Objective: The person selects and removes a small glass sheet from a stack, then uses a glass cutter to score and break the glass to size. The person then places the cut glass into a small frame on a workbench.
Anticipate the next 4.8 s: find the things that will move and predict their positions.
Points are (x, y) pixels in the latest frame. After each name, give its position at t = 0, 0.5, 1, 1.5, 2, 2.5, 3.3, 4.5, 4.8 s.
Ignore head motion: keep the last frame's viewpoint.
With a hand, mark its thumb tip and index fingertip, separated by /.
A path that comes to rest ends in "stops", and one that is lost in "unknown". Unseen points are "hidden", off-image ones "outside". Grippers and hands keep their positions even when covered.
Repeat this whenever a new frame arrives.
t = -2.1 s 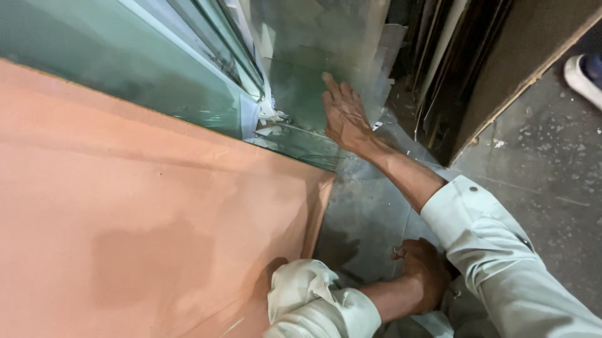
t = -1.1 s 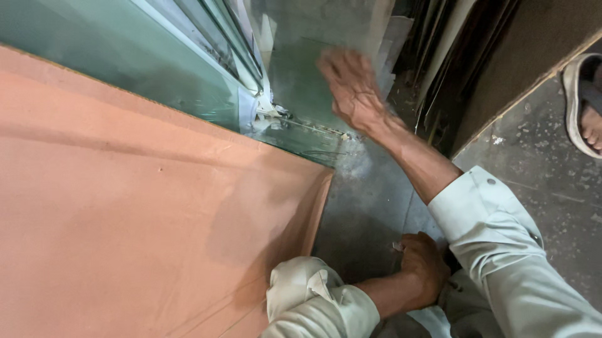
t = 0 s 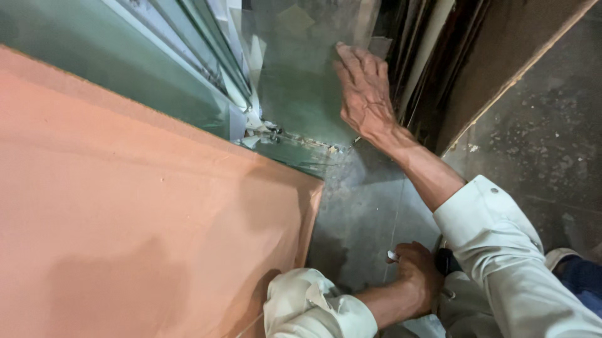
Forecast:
large glass sheet with taped edge: (313, 66) (313, 66) (309, 72) (300, 82) (286, 126) (270, 152) (285, 155) stops
irregular glass offcut: hidden hidden hidden hidden hidden (310, 90) (310, 90) (314, 78) (302, 94)
left hand: (414, 297)/(414, 272) (435, 277)/(420, 263) (419, 297)/(418, 280) (421, 294)/(419, 277) (417, 291)/(419, 268) (416, 286)/(415, 265) (419, 285)/(417, 268) (427, 292)/(426, 277) (425, 290)/(423, 272)
right hand: (355, 91)/(341, 61) (377, 30)/outside (377, 28)/(379, 14) (354, 60)/(361, 42) (329, 144)/(323, 123) (327, 194)/(323, 159) (347, 112)/(338, 99) (356, 84)/(359, 57) (344, 102)/(342, 99)

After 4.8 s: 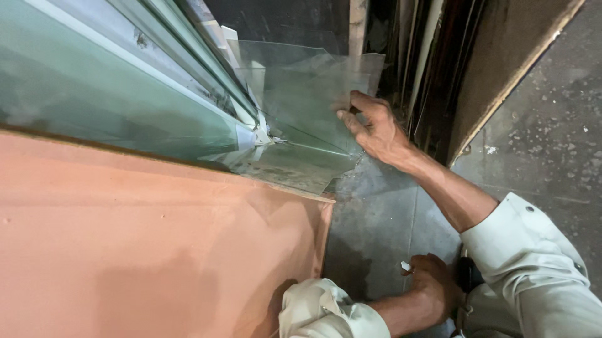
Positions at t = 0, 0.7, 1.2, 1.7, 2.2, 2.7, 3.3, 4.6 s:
glass cutter: (434, 286) (431, 286) (431, 287) (437, 290) (434, 290) (433, 292) (432, 291) (460, 300)
irregular glass offcut: (299, 111) (281, 175) stops
small rectangular glass sheet: hidden hidden hidden (322, 129) (318, 134) (315, 133) (319, 133) (366, 146)
small rectangular glass sheet: hidden hidden hidden hidden hidden hidden (319, 131) (365, 143)
left hand: (439, 298)/(437, 279) (431, 294)/(429, 282) (430, 293)/(428, 280) (435, 301)/(434, 286) (438, 295)/(437, 271) (430, 304)/(431, 288) (433, 306)/(429, 290) (456, 312)/(457, 293)
right hand: (341, 115)/(339, 113) (378, 116)/(367, 78) (370, 109)/(357, 89) (370, 149)/(364, 117) (359, 154)/(342, 136) (370, 166)/(349, 144) (362, 159)/(360, 124) (404, 147)/(411, 131)

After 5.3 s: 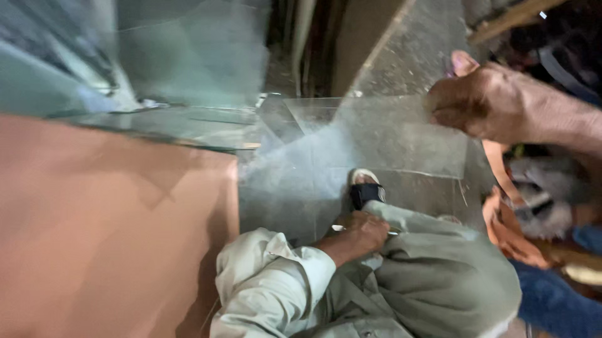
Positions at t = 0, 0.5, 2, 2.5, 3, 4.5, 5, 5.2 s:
glass cutter: (367, 230) (363, 211) hidden hidden (429, 113) (334, 227) (321, 233) (325, 234)
small rectangular glass sheet: (395, 136) (472, 151) outside hidden hidden hidden hidden hidden
small rectangular glass sheet: (390, 136) (460, 152) (428, 138) (458, 112) (504, 106) (196, 74) (171, 107) (169, 109)
left hand: (375, 245)/(374, 236) (374, 213)/(367, 214) (392, 144)/(405, 141) (426, 118)/(437, 112) (461, 122)/(460, 113) (340, 234)/(338, 231) (330, 224)/(324, 220) (331, 222)/(325, 218)
right hand: (439, 118)/(436, 109) (561, 159)/(551, 137) outside unknown

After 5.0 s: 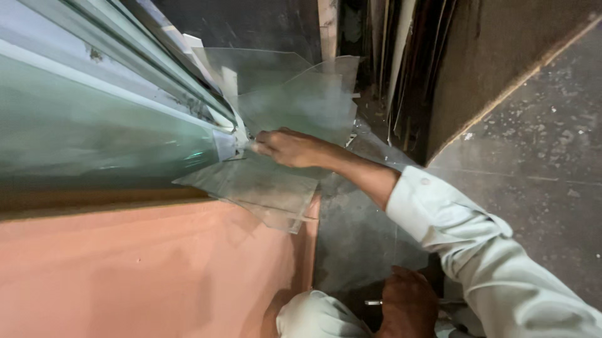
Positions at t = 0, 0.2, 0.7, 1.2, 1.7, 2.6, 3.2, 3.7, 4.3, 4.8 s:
glass cutter: (412, 303) (417, 306) (426, 301) (428, 299) (436, 291) (463, 279) (468, 294) (446, 268) (439, 279) (415, 273)
long rectangular glass sheet: hidden (283, 116) (284, 119) (285, 129) (309, 148) outside outside outside (515, 237) (296, 135)
left hand: (426, 297)/(419, 288) (427, 294)/(421, 286) (430, 291)/(427, 285) (429, 294)/(430, 290) (439, 287)/(445, 285) (484, 270)/(478, 259) (492, 282)/(487, 269) (475, 260)/(462, 248) (447, 259)/(445, 252) (423, 249)/(415, 241)
right hand: (276, 150)/(270, 144) (319, 131)/(316, 107) (327, 113)/(325, 91) (320, 122)/(317, 114) (367, 118)/(362, 108) outside outside outside outside (369, 165)/(353, 154)

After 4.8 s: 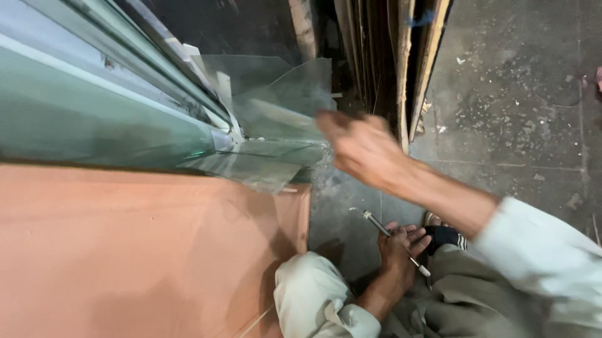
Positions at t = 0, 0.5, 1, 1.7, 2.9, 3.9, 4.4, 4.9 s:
glass cutter: (396, 243) (397, 240) (409, 240) (407, 240) stops
long rectangular glass sheet: (287, 120) (268, 143) (270, 153) (270, 153) hidden hidden hidden hidden
glass offcut with curved edge: (296, 92) (296, 92) (278, 122) (279, 154) stops
glass sheet with angled corner: (259, 86) (259, 86) (259, 86) (267, 98) (267, 148) stops
left hand: (402, 221)/(396, 217) (401, 222)/(399, 215) (418, 221)/(414, 219) (415, 225)/(412, 221) (415, 227)/(414, 221) (417, 232)/(419, 228) (417, 236)/(416, 230) (414, 233)/(412, 228)
right hand: (345, 142)/(331, 133) (264, 132)/(264, 125) (319, 121)/(308, 105) (323, 113)/(310, 77) (316, 89)/(306, 61) (309, 103)/(305, 74) (303, 101)/(298, 77) (299, 109)/(293, 97)

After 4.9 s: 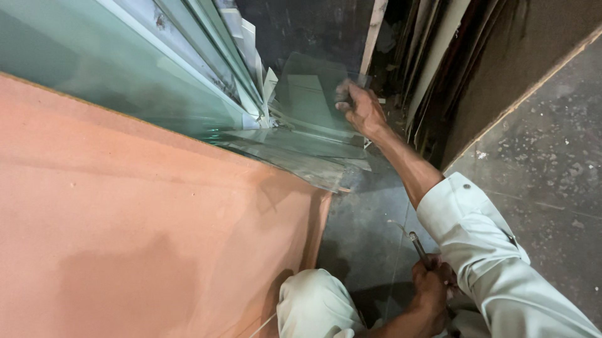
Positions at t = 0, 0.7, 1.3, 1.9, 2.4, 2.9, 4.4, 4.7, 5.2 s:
glass cutter: (430, 268) (421, 296) (420, 316) outside hidden hidden hidden hidden hidden
bunch of clear glass pieces: (315, 94) (313, 87) (294, 27) hidden hidden hidden hidden hidden hidden
left hand: (444, 261)/(442, 254) (423, 268)/(428, 261) (412, 281)/(418, 273) outside unknown
right hand: (344, 107)/(340, 94) (333, 91)/(335, 88) (345, 29)/(348, 35) unknown

